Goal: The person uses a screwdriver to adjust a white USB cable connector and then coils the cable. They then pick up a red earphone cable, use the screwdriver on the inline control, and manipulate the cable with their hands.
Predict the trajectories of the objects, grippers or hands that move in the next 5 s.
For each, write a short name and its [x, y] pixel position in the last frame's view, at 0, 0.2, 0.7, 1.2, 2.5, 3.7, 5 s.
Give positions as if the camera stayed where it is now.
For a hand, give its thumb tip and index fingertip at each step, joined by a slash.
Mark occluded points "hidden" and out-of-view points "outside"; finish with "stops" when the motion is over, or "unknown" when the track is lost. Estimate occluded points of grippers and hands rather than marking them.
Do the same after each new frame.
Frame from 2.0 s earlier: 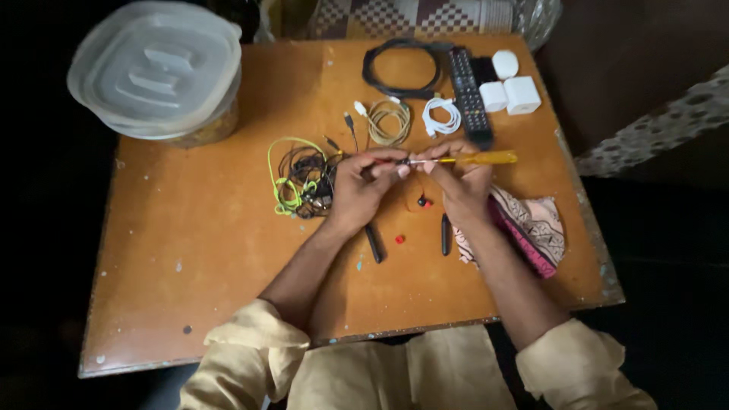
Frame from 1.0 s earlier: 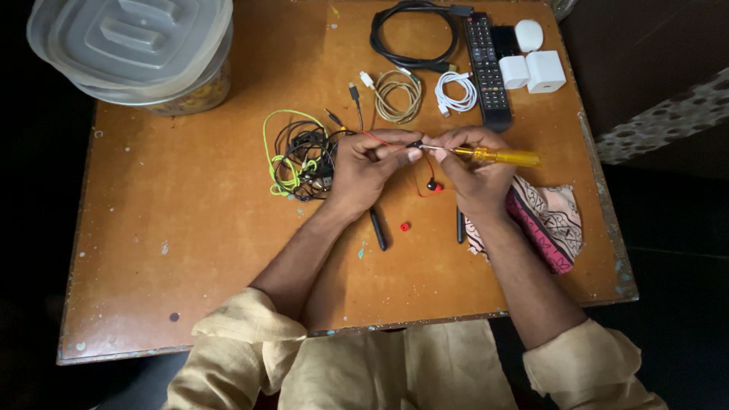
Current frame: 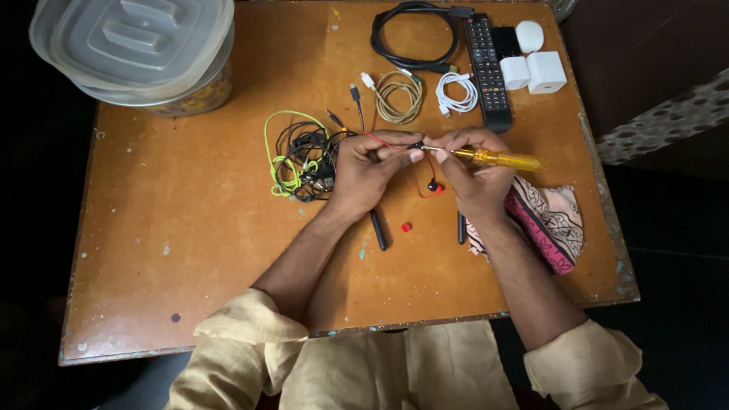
yellow-handled screwdriver: [485, 156] [485, 157] [487, 155] [484, 160] [530, 134] hidden hidden
pink patterned cloth: [540, 227] [540, 227] [540, 227] [540, 227] [540, 227] [482, 233] [463, 203]
left hand: [415, 155]/[418, 138] [415, 155]/[417, 137] [415, 156]/[418, 138] [416, 156]/[419, 139] [417, 154]/[418, 138] [414, 158]/[417, 155] [419, 160]/[425, 147]
right hand: [441, 150]/[453, 147] [441, 151]/[452, 147] [445, 150]/[453, 146] [442, 153]/[451, 148] [479, 124]/[503, 100] [462, 175]/[456, 162] [468, 150]/[465, 139]

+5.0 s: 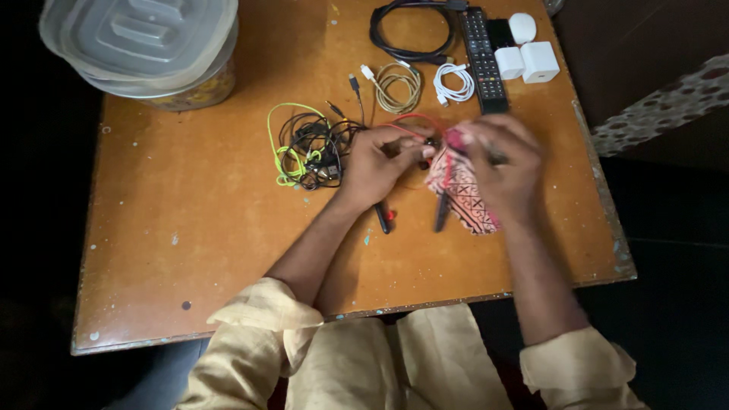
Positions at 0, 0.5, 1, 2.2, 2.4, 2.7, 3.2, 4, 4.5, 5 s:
pink patterned cloth: [465, 188] [464, 193] [462, 204] [459, 207] [460, 213] [457, 208] stops
left hand: [421, 148]/[426, 135] [424, 147]/[425, 136] [428, 151]/[427, 143] [425, 159]/[423, 152] [424, 161]/[422, 154] [420, 149]/[425, 137] stops
right hand: [468, 137]/[465, 126] [463, 142]/[458, 124] [448, 156]/[443, 139] [444, 156]/[443, 148] [442, 155]/[438, 145] [450, 147]/[449, 139] [445, 154]/[446, 144] [450, 153]/[448, 142] [451, 152]/[449, 140] [448, 149]/[442, 141]

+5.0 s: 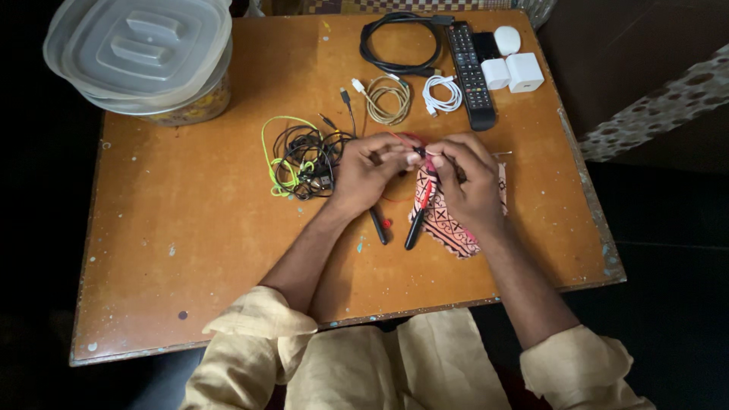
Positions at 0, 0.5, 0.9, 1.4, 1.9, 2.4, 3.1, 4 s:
red neckband earphones: [413, 164] [413, 170] [397, 186] [379, 192] stops
pink patterned cloth: [450, 212] [462, 219] [481, 249] [512, 258] [512, 258] [512, 258] [491, 249] [506, 247]
small red ear tip: hidden hidden hidden hidden [386, 241] [408, 230] [425, 202] [415, 199]
left hand: [412, 160]/[415, 147] [407, 157]/[413, 141] [387, 179]/[391, 166] [376, 210]/[372, 206] [325, 227]/[327, 213] [395, 255]/[395, 233] [422, 212]/[426, 196] [412, 207]/[415, 190]
right hand: [436, 158]/[430, 149] [435, 176]/[436, 163] [444, 209]/[434, 193] [395, 248]/[391, 235] [404, 246]/[397, 236] [412, 227]/[407, 224] [455, 211]/[447, 203] [433, 223]/[433, 209]

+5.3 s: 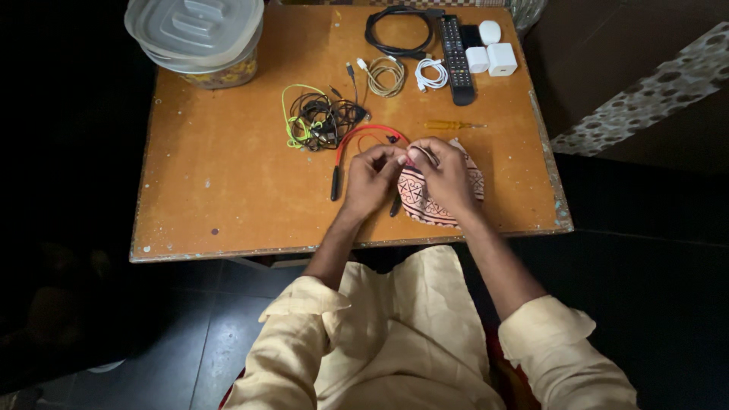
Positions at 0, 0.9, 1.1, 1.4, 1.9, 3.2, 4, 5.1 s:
yellow-handled screwdriver: [453, 125] [453, 125] [453, 125] [453, 125] [453, 125] hidden [561, 155] [522, 154]
pink patterned cloth: [439, 189] [433, 191] [433, 192] [442, 200] [438, 191] [464, 177] [489, 164] [467, 170]
left hand: [403, 158]/[406, 157] [402, 159]/[406, 155] [402, 158]/[407, 157] [402, 156]/[406, 153] [404, 158]/[407, 150] [394, 163]/[392, 160] [415, 173]/[417, 168] [458, 170]/[459, 163]
right hand: [412, 152]/[411, 148] [411, 153]/[411, 152] [422, 142]/[419, 140] [420, 167]/[418, 152] [414, 164]/[413, 150] [491, 130]/[488, 120] [522, 135]/[522, 130] [483, 149]/[482, 139]

